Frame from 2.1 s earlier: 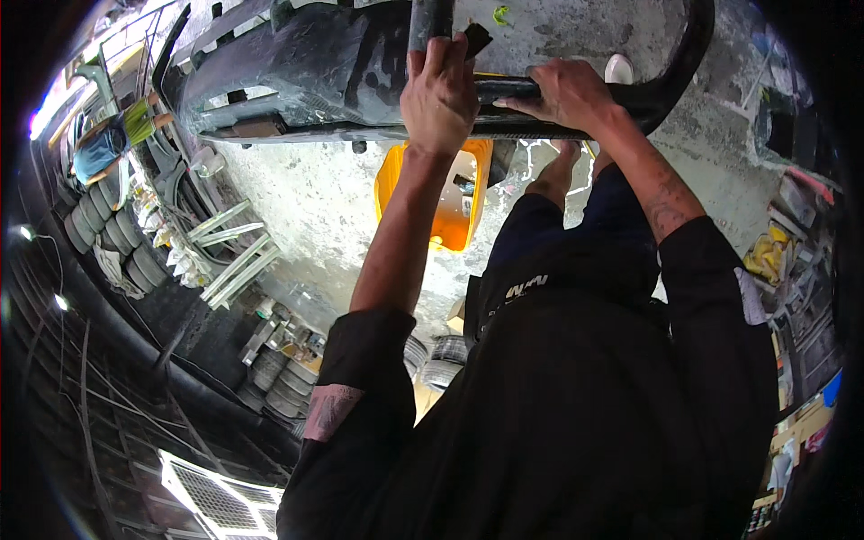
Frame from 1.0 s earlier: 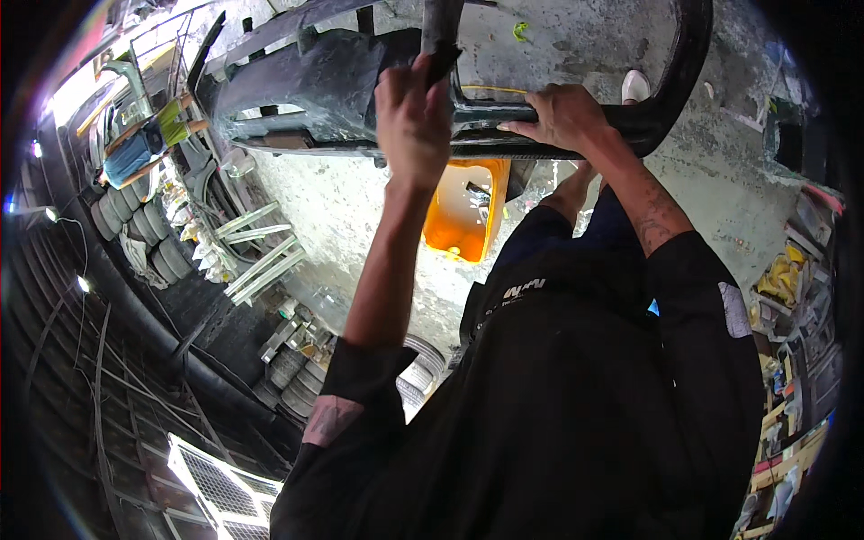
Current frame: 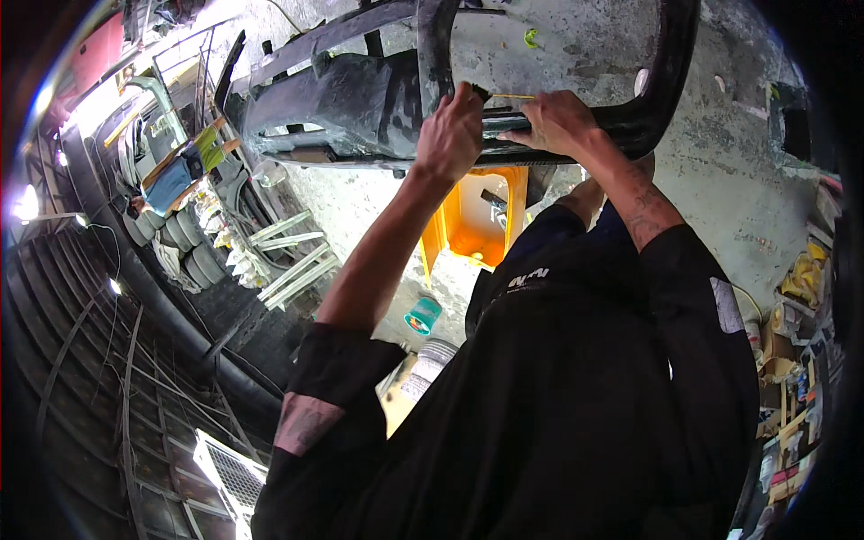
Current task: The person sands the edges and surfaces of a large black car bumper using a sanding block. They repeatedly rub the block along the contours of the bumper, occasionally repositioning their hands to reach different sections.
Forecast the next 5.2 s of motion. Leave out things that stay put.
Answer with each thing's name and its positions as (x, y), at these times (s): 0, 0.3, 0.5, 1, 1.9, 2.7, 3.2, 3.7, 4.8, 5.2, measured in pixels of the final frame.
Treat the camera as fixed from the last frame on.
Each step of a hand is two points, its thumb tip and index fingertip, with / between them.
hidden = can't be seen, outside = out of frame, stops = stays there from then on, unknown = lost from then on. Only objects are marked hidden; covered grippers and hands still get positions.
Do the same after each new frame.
black sanding block: (478, 94) (475, 91) (446, 116) (476, 121) (490, 194) (453, 135) (463, 111) (467, 116) (478, 118) (474, 160)
left hand: (473, 123)/(480, 109) (475, 117)/(480, 104) (446, 134)/(450, 117) (478, 140)/(477, 138) (493, 195)/(491, 195) (454, 166)/(444, 137) (473, 125)/(463, 111) (472, 139)/(461, 113) (483, 130)/(480, 119) (481, 176)/(478, 169)
right hand: (504, 139)/(534, 117) (503, 143)/(530, 122) (507, 144)/(532, 123) (509, 138)/(534, 118) (544, 127)/(555, 105) (492, 131)/(496, 118) (517, 164)/(535, 123) (521, 158)/(528, 123) (526, 155)/(531, 116) (526, 153)/(533, 118)

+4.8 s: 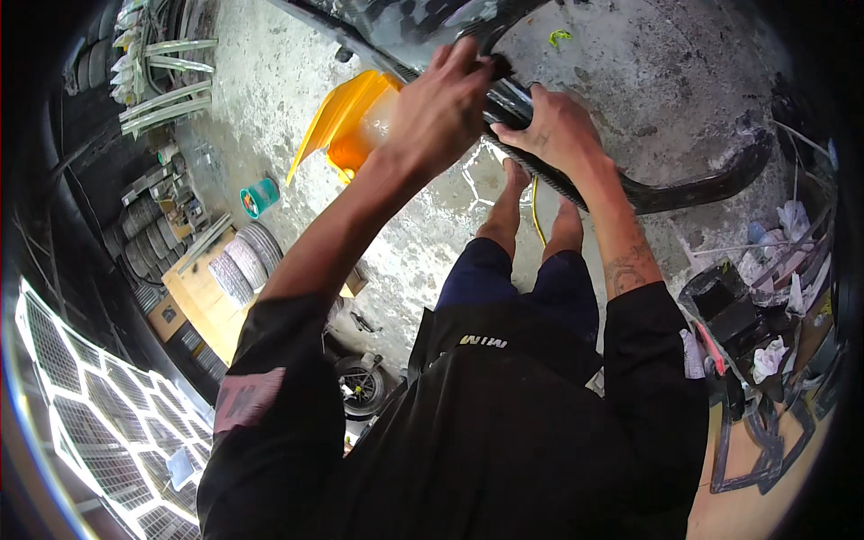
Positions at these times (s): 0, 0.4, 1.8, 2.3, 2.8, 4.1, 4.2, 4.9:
black sanding block: (497, 66) (458, 102) (500, 59) (475, 130) (424, 137) (417, 100) (414, 103) (513, 36)
left hand: (491, 80)/(496, 69) (452, 124)/(452, 114) (491, 69)/(499, 61) (472, 139)/(475, 123) (427, 149)/(420, 131) (413, 120)/(421, 89) (409, 127)/(413, 92) (485, 63)/(519, 30)
right hand: (499, 130)/(531, 101) (500, 129)/(531, 104) (494, 131)/(526, 103) (498, 132)/(531, 109) (491, 137)/(497, 65) (515, 139)/(545, 116) (516, 143)/(547, 119) (516, 146)/(546, 123)

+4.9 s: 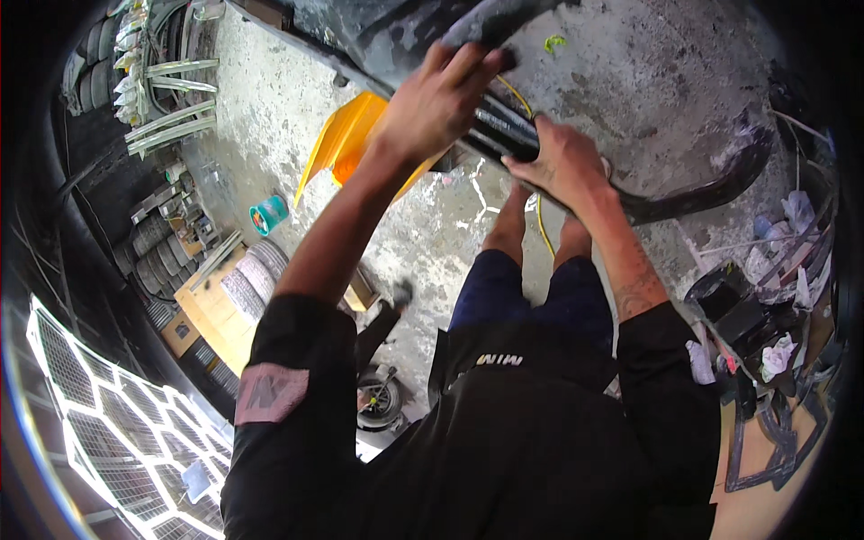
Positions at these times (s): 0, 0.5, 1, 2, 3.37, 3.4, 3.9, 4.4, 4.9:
black sanding block: (501, 61) (456, 54) (517, 58) hidden (509, 106) (505, 100) (526, 121) (506, 117) (366, 196)
left hand: (476, 89)/(506, 54) (442, 81)/(453, 44) (493, 86)/(518, 61) (402, 147)/(402, 145) (492, 117)/(500, 115) (493, 119)/(501, 118) (515, 148)/(517, 145) (491, 141)/(496, 137) (360, 204)/(362, 198)
right hand: (511, 166)/(540, 141) (511, 163)/(539, 131) (505, 163)/(535, 136) (516, 165)/(550, 119) (522, 156)/(545, 119) (523, 155)/(547, 119) (524, 158)/(547, 129) (515, 159)/(539, 125) (458, 143)/(491, 73)

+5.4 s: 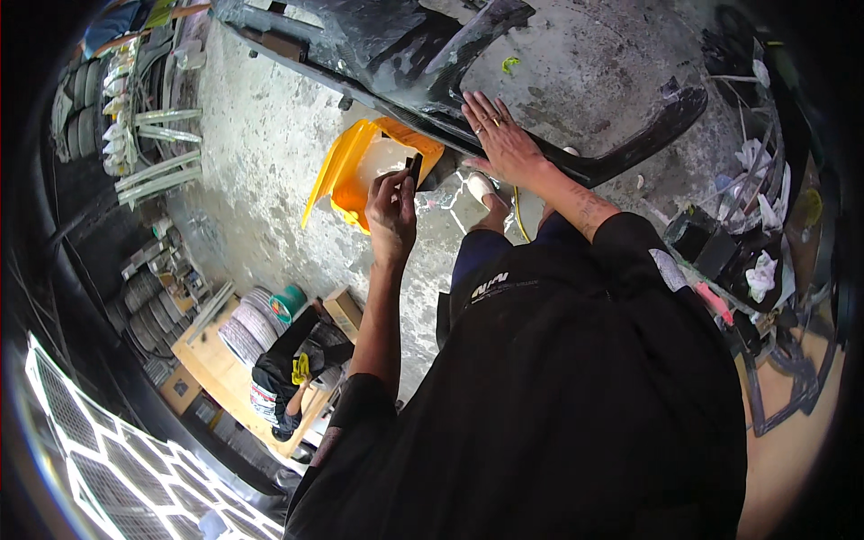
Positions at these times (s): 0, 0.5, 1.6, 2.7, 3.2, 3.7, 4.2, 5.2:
black sanding block: (413, 170) (427, 173) (490, 162) (521, 134) (488, 103) (543, 139) (524, 117) (481, 93)
left hand: (409, 183)/(407, 175) (429, 186)/(417, 173) (499, 171)/(495, 159) (514, 147)/(523, 126) (489, 126)/(494, 102) (539, 157)/(547, 138) (523, 140)/(529, 118) (503, 124)/(502, 104)
right hand: (468, 158)/(466, 104) (457, 137)/(459, 91) (506, 155)/(504, 143) (533, 176)/(547, 134) (576, 191)/(582, 162) (578, 192)/(583, 163) (608, 184)/(619, 151) (609, 183)/(622, 149)

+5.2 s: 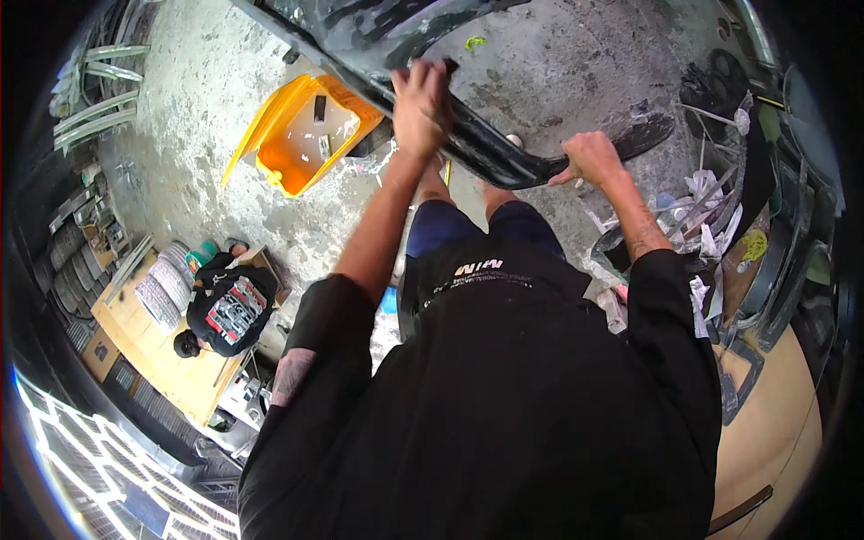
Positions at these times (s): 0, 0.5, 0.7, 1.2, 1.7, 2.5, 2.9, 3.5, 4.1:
black sanding block: (447, 67) (520, 144) (467, 99) (454, 164) (331, 137) (471, 116) (471, 97) (492, 137) (492, 134)
left hand: (461, 105)/(466, 84) (487, 142)/(502, 123) (467, 125)/(474, 97) (453, 181)/(451, 155) (331, 116)/(336, 115) (444, 130)/(463, 116) (445, 99)/(462, 87) (482, 134)/(497, 124) (476, 140)/(494, 119)
right hand: (557, 185)/(579, 155) (558, 186)/(580, 156) (558, 185)/(581, 157) (539, 141)/(549, 137) (540, 141)/(548, 141) (463, 113)/(490, 111) (468, 148)/(513, 125) (479, 157)/(505, 137) (479, 157)/(504, 138)

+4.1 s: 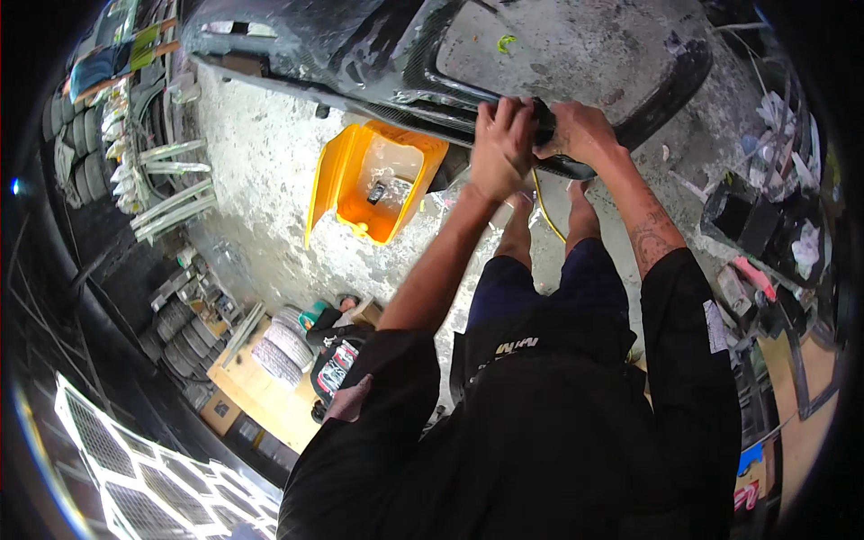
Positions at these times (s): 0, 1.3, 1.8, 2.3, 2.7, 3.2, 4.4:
black sanding block: (540, 119) (442, 84) (411, 65) (377, 90) (421, 64) (441, 78) (354, 110)
left hand: (527, 132)/(534, 102) (441, 91)/(445, 73) (419, 74)/(416, 57) (386, 90)/(381, 69) (413, 86)/(421, 59) (430, 95)/(444, 86) (355, 116)/(358, 100)
right hand: (541, 151)/(560, 122) (470, 139)/(492, 105) (472, 135)/(494, 94) (437, 70)/(457, 72) (450, 133)/(489, 94) (459, 128)/(485, 99) (454, 123)/(434, 74)

